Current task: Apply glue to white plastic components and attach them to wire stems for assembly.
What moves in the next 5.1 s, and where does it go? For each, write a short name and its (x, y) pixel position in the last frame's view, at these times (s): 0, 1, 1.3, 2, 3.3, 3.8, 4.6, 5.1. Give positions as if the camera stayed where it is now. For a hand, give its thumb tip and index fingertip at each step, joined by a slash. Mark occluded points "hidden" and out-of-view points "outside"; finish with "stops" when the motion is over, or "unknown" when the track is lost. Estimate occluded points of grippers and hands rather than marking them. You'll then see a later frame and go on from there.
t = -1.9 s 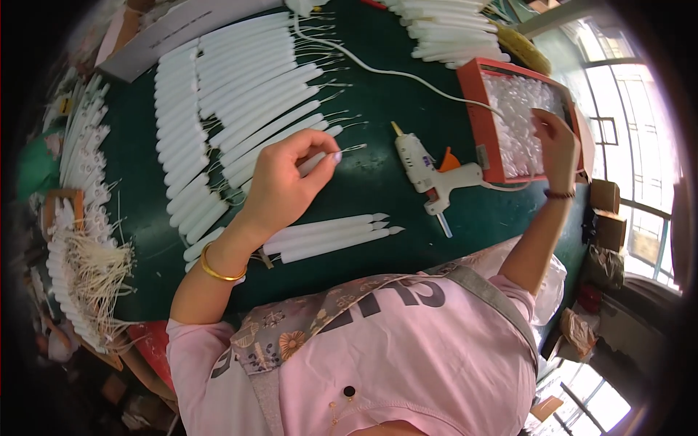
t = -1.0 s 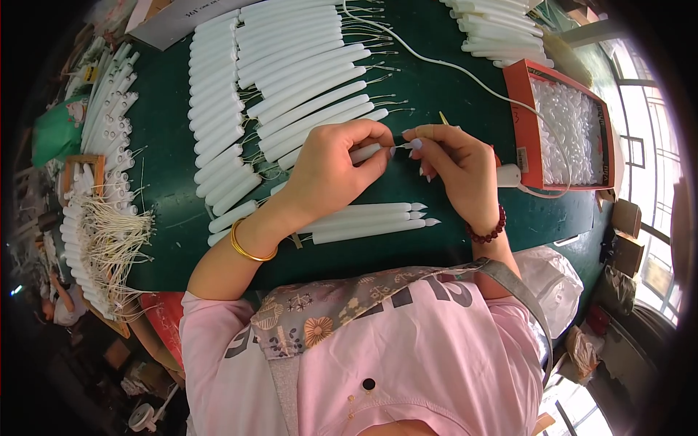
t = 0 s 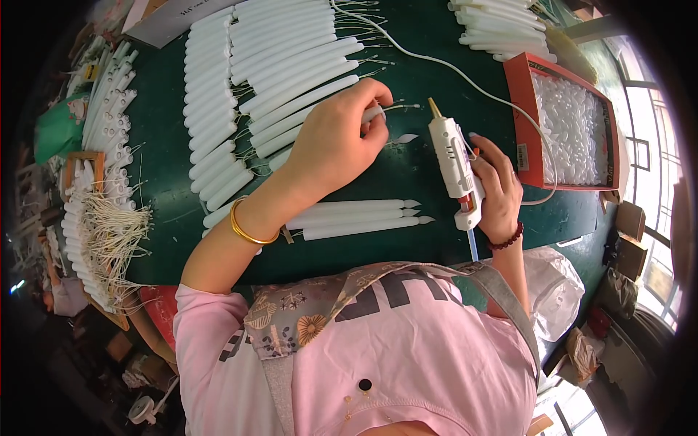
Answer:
white hot glue gun: (458, 169) (446, 173) (448, 177) (476, 192) (476, 192) (470, 189) (448, 181) (445, 180)
white candle with wire stem: (324, 131) (325, 140) (332, 135) (328, 151) (333, 157) stops
left hand: (385, 122)/(383, 109) (386, 120)/(382, 117) (391, 117)/(386, 116) (380, 130)/(377, 133) (391, 150)/(390, 143) (369, 115)/(365, 103) (384, 117)/(381, 107) (386, 125)/(383, 123)
right hand: (469, 173)/(473, 155) (460, 180)/(462, 164) (477, 187)/(473, 168) (539, 111)/(537, 102) (425, 132)/(413, 125) (507, 214)/(490, 177) (457, 186)/(462, 168) (455, 188)/(457, 168)

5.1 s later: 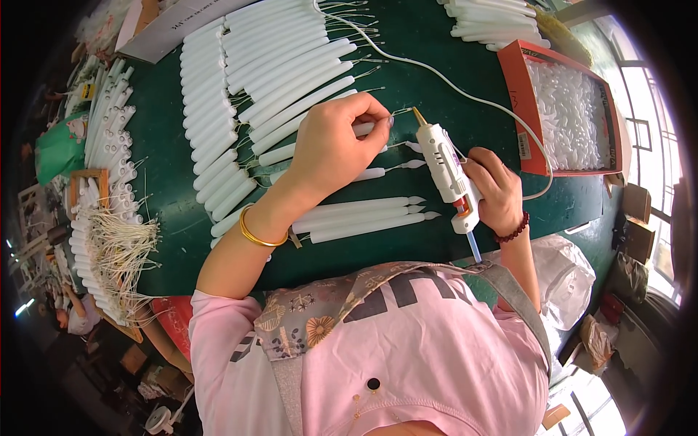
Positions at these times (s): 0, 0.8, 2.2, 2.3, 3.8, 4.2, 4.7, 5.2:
white hot glue gun: (449, 174) (475, 179) (475, 179) (475, 179) (477, 181) (454, 156) (440, 156) (439, 159)
translucent plastic flame tip: hidden hidden (456, 116) (452, 113) (415, 136) stops
left hand: (387, 123)/(383, 121) (381, 126)/(378, 118) (388, 131)/(382, 126) (388, 131)/(382, 126) (354, 104)/(348, 91) (365, 105)/(357, 100) (370, 109)/(367, 105) (375, 110)/(372, 107)
right hand: (460, 182)/(460, 162) (521, 201)/(510, 168) (452, 126)/(443, 106) (450, 122)/(442, 102) (518, 201)/(499, 168) (465, 162)/(466, 142) (456, 164)/(456, 148) (464, 172)/(461, 153)

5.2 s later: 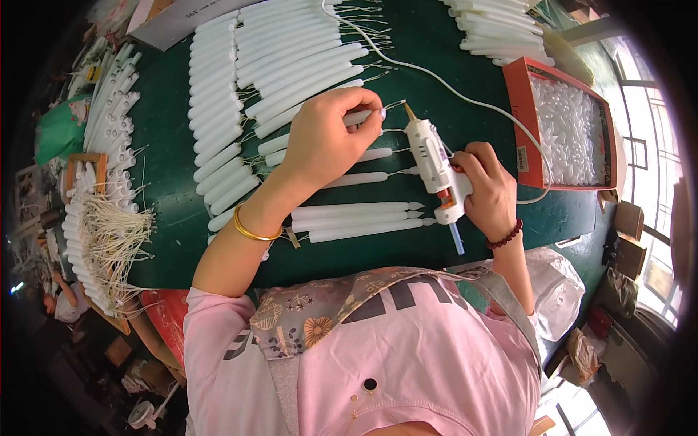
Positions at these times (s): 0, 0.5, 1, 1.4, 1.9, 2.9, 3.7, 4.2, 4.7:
white hot glue gun: (436, 167) (477, 192) (477, 192) (477, 192) (477, 192) (477, 192) (477, 192) (477, 192) (456, 175)
white candle with wire stem: (318, 129) (323, 136) (317, 136) (321, 137) (319, 139) (328, 140) (329, 144) (333, 138) (333, 138)
translucent plastic flame tip: hidden hidden hidden (443, 121) (413, 120) (407, 132) (403, 139) (411, 134) (411, 134)
left hand: (380, 115)/(376, 112) (371, 128)/(367, 125) (370, 126)/(366, 123) (377, 129)/(374, 125) (380, 132)/(377, 126) (387, 136)/(388, 130) (384, 142)/(389, 136) (349, 109)/(341, 100) (364, 93)/(357, 88)
right hand: (460, 180)/(458, 162) (568, 156)/(564, 143) (555, 125)/(556, 119) (450, 122)/(443, 114) (416, 109)/(419, 112) (413, 117)/(410, 126) (409, 121)/(407, 132) (504, 160)/(490, 135) (484, 211)/(476, 172)

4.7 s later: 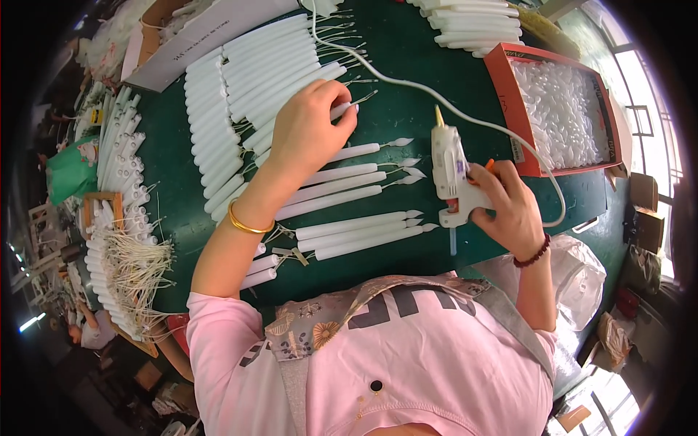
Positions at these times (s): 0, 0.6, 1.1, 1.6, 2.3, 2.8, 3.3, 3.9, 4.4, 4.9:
white hot glue gun: (454, 178) (426, 156) (441, 165) (454, 173) (458, 187) (458, 187) (458, 187) (458, 187) (457, 184) (433, 139)
white candle with wire stem: (303, 133) (306, 137) (307, 140) (310, 138) (311, 141) (314, 142) (307, 145) (310, 143) (310, 151) (310, 151)
translucent plastic flame tip: hidden hidden hidden hidden hidden (429, 105) (401, 107) (384, 114) (392, 126) (392, 126)
left hand: (351, 110)/(344, 106) (358, 115)/(356, 110) (360, 117)/(359, 112) (363, 119)/(360, 116) (359, 122)/(357, 118) (367, 126)/(366, 122) (369, 128)/(366, 121) (366, 128)/(364, 123) (340, 98)/(333, 89) (347, 101)/(342, 94)
right hand: (487, 210)/(472, 172) (447, 167)/(443, 146) unknown

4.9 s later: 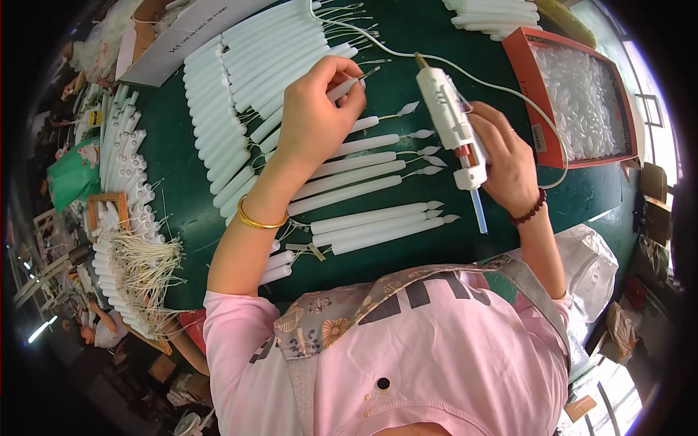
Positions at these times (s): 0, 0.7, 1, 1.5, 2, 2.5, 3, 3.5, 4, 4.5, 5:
white hot glue gun: (453, 125) (434, 142) (434, 143) (482, 165) (487, 172) (487, 172) (487, 172) (487, 172) (487, 172) (487, 172) (482, 169)
white candle with wire stem: (310, 112) (312, 121) (311, 123) (318, 123) (314, 124) (316, 123) (318, 128) (317, 131) (313, 132) (319, 131) (324, 136)
translucent plastic flame tip: hidden hidden hidden hidden hidden hidden hidden (418, 99) (415, 102) (398, 107) (404, 117)
left hand: (361, 85)/(355, 78) (370, 99)/(368, 95) (369, 100)/(366, 96) (366, 100)/(364, 96) (362, 105)/(358, 98) (364, 103)/(363, 99) (372, 112)/(371, 106) (379, 117)/(380, 110) (379, 119)/(380, 112) (382, 119)/(380, 112) (340, 76)/(338, 67)
right hand: (468, 149)/(466, 117) (452, 158)/(451, 134) (450, 159)/(450, 134) (518, 195)/(512, 159) (554, 93)/(550, 85) (558, 98)/(553, 86) (583, 86)/(584, 79) (425, 93)/(426, 94) (426, 90)/(428, 93) (453, 100)/(448, 85) (517, 196)/(501, 158)

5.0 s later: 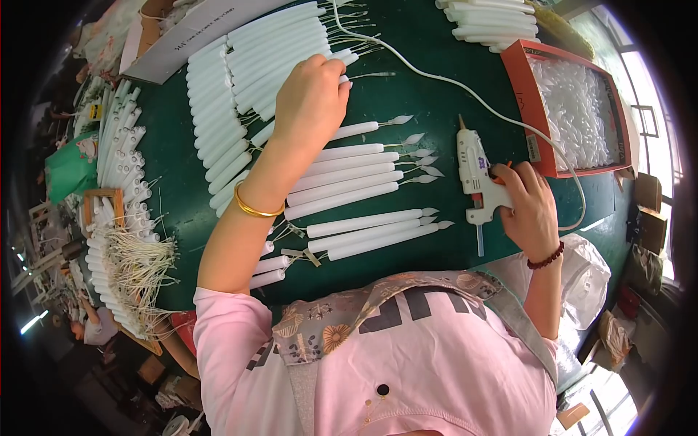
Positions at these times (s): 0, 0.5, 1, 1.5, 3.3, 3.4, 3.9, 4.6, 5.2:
white hot glue gun: (479, 179) (452, 142) (449, 151) (446, 152) (480, 186) stops
white candle with wire stem: (298, 110) (314, 114) (320, 114) (321, 117) (335, 114) (328, 115) (323, 117) stops
translucent plastic flame tip: hidden hidden hidden hidden (577, 103) (545, 107) (425, 96) (410, 104) (405, 108)
left hand: (345, 82)/(343, 74) (373, 98)/(374, 85) (380, 97)/(379, 95) (379, 101)/(380, 98) (385, 105)/(382, 102) (379, 104)/(377, 101) (379, 107)/(380, 100) (381, 112)/(382, 105) (377, 113)/(382, 109)
right hand: (512, 206)/(498, 168) (466, 159)/(465, 134) (463, 165)/(465, 144) (461, 167)/(463, 146) (575, 104)/(571, 97) (547, 111)/(539, 97) (436, 84)/(427, 90) (419, 91)/(412, 97) (414, 99)/(408, 99)

